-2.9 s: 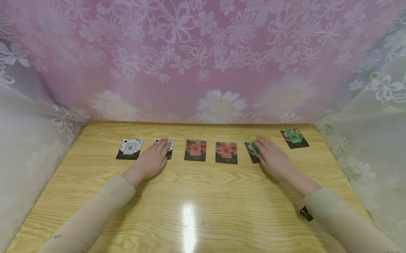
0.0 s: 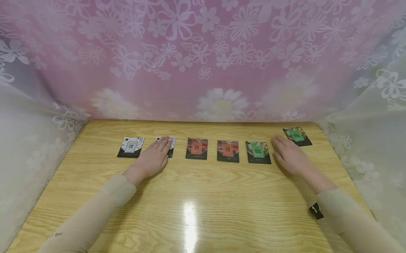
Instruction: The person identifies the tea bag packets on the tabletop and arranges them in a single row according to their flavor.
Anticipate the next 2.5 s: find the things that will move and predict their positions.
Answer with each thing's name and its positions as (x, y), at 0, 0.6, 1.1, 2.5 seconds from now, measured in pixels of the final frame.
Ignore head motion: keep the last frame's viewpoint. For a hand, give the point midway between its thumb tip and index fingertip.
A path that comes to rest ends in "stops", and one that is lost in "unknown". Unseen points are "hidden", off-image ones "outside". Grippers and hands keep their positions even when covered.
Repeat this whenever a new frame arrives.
green tea bag packet: (298, 136) (296, 137) (297, 136) (287, 152)
right hand: (276, 145) (290, 138) (294, 137) (284, 152)

